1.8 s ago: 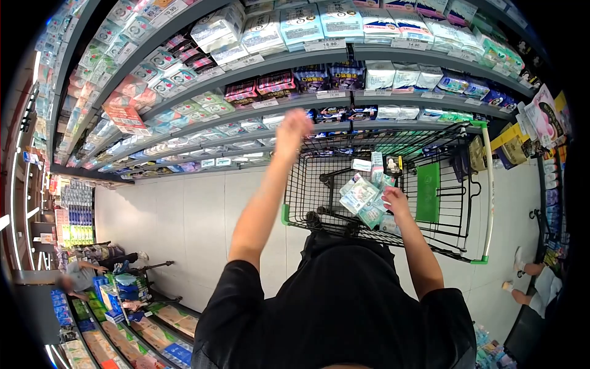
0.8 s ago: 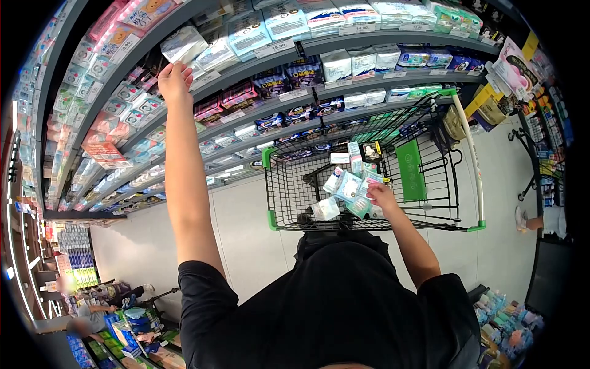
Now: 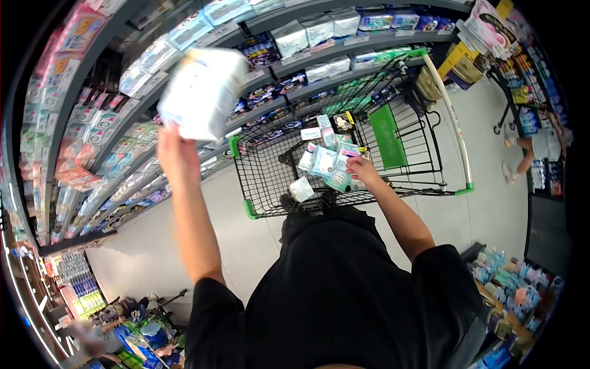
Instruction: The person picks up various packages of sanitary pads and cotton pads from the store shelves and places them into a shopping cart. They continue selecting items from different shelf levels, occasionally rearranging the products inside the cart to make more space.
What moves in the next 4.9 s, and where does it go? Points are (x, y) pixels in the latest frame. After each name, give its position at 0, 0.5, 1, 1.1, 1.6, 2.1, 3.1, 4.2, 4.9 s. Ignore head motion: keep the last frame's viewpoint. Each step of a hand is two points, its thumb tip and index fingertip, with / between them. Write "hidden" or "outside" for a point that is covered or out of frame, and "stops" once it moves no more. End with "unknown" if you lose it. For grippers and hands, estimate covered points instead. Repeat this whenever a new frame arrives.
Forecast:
white soft pack with gold trim: (203, 92) (316, 162) (355, 124) stops
bunch of black and pink pad packs: (92, 96) (92, 96) (92, 96) (92, 96) (92, 96) (92, 96) (100, 86) (240, 167) (313, 149)
left hand: (171, 122)/(175, 132) (304, 171)/(302, 171) (295, 182)/(294, 179) (287, 182)/(287, 179) (203, 158)/(204, 153) (92, 112)/(79, 110) (91, 98)/(85, 89) (229, 187)/(229, 171) (265, 197)/(265, 189)
right hand: (349, 164)/(347, 162) (342, 169)/(341, 168) (340, 175)/(340, 173) (337, 173)/(337, 171) (269, 141)/(268, 139) (90, 105)/(96, 75) (89, 86)/(94, 76) (252, 164)/(246, 159) (300, 189)/(308, 179)

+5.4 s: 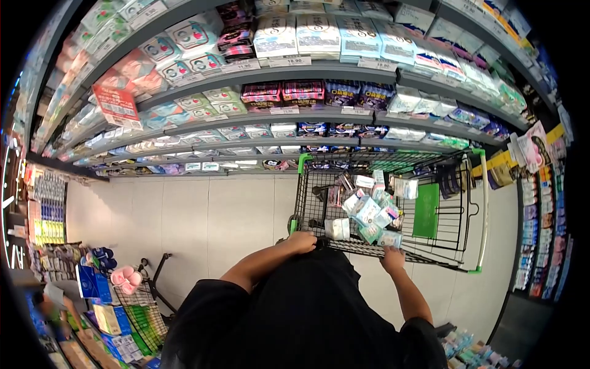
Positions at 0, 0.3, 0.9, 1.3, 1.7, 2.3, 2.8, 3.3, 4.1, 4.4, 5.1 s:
black wire shopping cart with green trim: (387, 205) (387, 205) (368, 212) (343, 209) (318, 207) (299, 207) (289, 208) stops
white and teal cotton pad box: (192, 34) (192, 34) (192, 34) (192, 34) (192, 34) (192, 34) (192, 34) (185, 39) (173, 72) (252, 156) (288, 236)
left hand: (314, 248)/(312, 244) (313, 247)/(310, 242) (286, 246)/(282, 240) (255, 244)/(253, 240) (229, 245)/(228, 238) (215, 244)/(213, 239) (206, 160)/(206, 150) (176, 49)/(163, 39) (148, 80)/(156, 77) (223, 159)/(218, 146) (173, 73)/(156, 67)
right hand: (380, 259)/(384, 249) (385, 255)/(384, 254) (359, 261)/(359, 260) (328, 263)/(331, 258) (294, 267)/(302, 253) (268, 190)/(271, 179) (198, 31)/(214, 20) (170, 41)/(200, 24) (169, 84)/(176, 59) (223, 156)/(238, 147) (299, 204)/(313, 196)

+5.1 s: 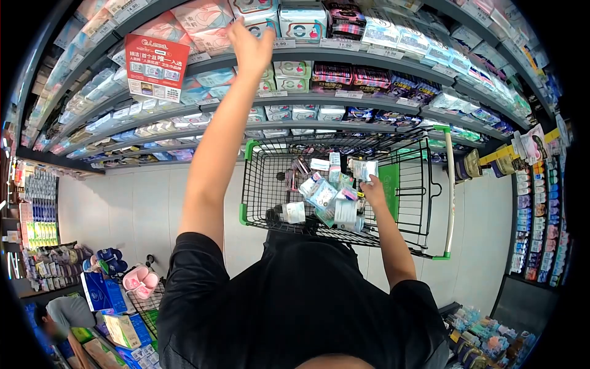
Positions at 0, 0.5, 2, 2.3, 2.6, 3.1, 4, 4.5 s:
white and teal cotton pad box: (253, 6) outside (316, 181) (334, 202) (346, 196) stops
peach pink cotton pad pack: (205, 14) (205, 14) (205, 14) (205, 14) (205, 14) (205, 14) (211, 11) (288, 114)
left hand: (273, 30)/(242, 19) (263, 9)/(230, 3) (304, 173)/(304, 175) (326, 199)/(323, 198) (334, 199)/(328, 194) (273, 131)/(272, 125) (197, 33)/(185, 26) (171, 58)/(162, 46)
right hand: (360, 185)/(369, 178) (300, 20)/(306, 6) (326, 174)/(326, 167) (347, 198)/(347, 189) (366, 185)/(366, 178) (286, 77)/(289, 61) (198, 20)/(213, 3) (250, 114)/(261, 84)

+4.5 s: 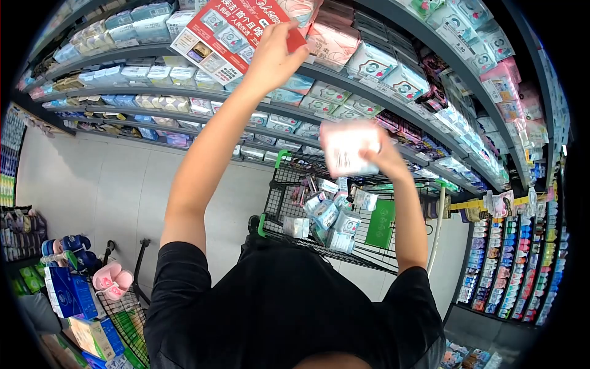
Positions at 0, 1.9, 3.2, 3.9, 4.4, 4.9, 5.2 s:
peach pink cotton pad pack: (351, 148) (309, 234) stops
red promotional sign: (232, 33) (232, 33) (232, 33) (248, 32) (243, 34) (260, 41) (259, 42)
left hand: (307, 48)/(294, 24) (283, 206)/(284, 199) (292, 246)/(289, 239) (193, 54)/(186, 39) (212, 45)/(205, 25) (192, 19)/(187, 3) (212, 4)/outside
right hand: (359, 152)/(366, 123) (381, 75)/(412, 65) (306, 251)/(305, 246) (297, 246)/(292, 241) (267, 110)/(276, 101) (270, 70)/(279, 70) (281, 72)/(282, 69)

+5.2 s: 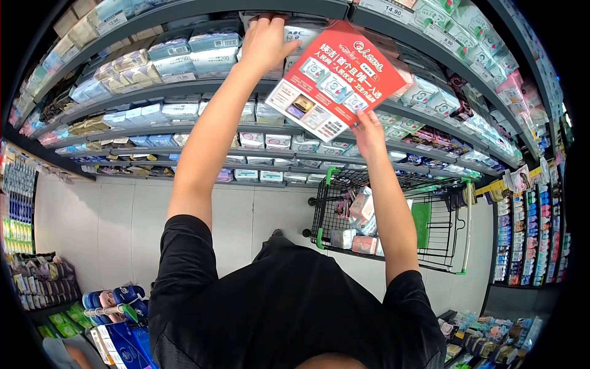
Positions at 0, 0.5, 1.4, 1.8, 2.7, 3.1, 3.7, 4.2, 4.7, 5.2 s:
black wire shopping cart with green trim: (392, 217) (392, 217) (392, 217) (392, 217) (392, 217) (392, 224) (383, 221) (356, 226) (325, 222) (311, 218)
red promotional sign: (336, 80) (321, 74) stops
small white and grey ABC pad pack: (301, 37) (264, 66) (364, 204) (332, 223) (271, 230) (247, 232) stops
white and pale pink ABC pad pack: (262, 27) (262, 27) (267, 29) (259, 24) (330, 226) (260, 247) stops
left hand: (295, 42)/(282, 19) (276, 85)/(257, 62) (263, 30)/(254, 12) (271, 35)/(251, 15) (334, 238)/(327, 228) (341, 257)/(341, 248) (329, 260)/(329, 256) (290, 272)/(289, 268) (241, 269)/(239, 267) (225, 266)/(223, 264)
right hand: (361, 109)/(359, 106) (381, 127)/(392, 118) (352, 213)/(363, 197) (333, 229)/(339, 215) (360, 232)/(358, 227) (372, 260)/(380, 249) (378, 262)/(375, 260) (345, 273)/(342, 270) (310, 277)/(305, 271) (266, 244)/(268, 224)

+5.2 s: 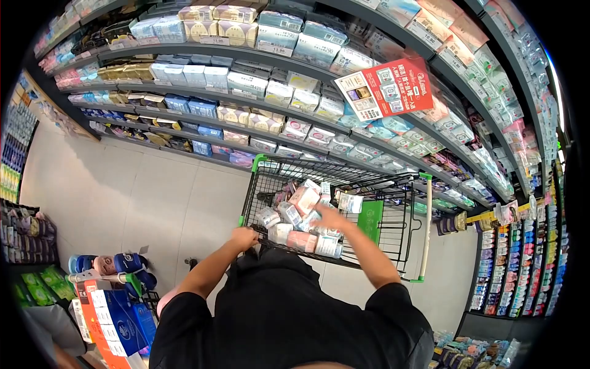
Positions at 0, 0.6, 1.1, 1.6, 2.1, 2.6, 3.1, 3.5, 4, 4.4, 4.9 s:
blue-grey pad pack: (324, 32) (322, 31) (339, 55) (302, 158) (284, 207) (304, 224) (297, 225) (316, 219) stops
blue-grey pad pack: (280, 20) (280, 20) (280, 20) (280, 20) (289, 23) (292, 27) (265, 210) (269, 219) (255, 191) (279, 189) (292, 224)
left hand: (256, 244)/(254, 241) (254, 226)/(253, 223) (240, 197)/(242, 195) (247, 155)/(249, 149) (283, 28)/(288, 6) (282, 34)/(294, 9) (257, 218)/(265, 195) (263, 230)/(265, 206) (259, 203)/(248, 182) (283, 201)/(270, 177) (276, 223)/(275, 214)
right hand: (311, 223)/(312, 205) (325, 40)/(330, 12) (332, 75)/(343, 44) (301, 169)/(308, 147) (279, 215)/(294, 199) (304, 219)/(308, 221) (291, 233)/(309, 225) (309, 234)/(323, 217) (309, 244)/(317, 236) (306, 245)/(313, 238) (294, 247)/(296, 243)

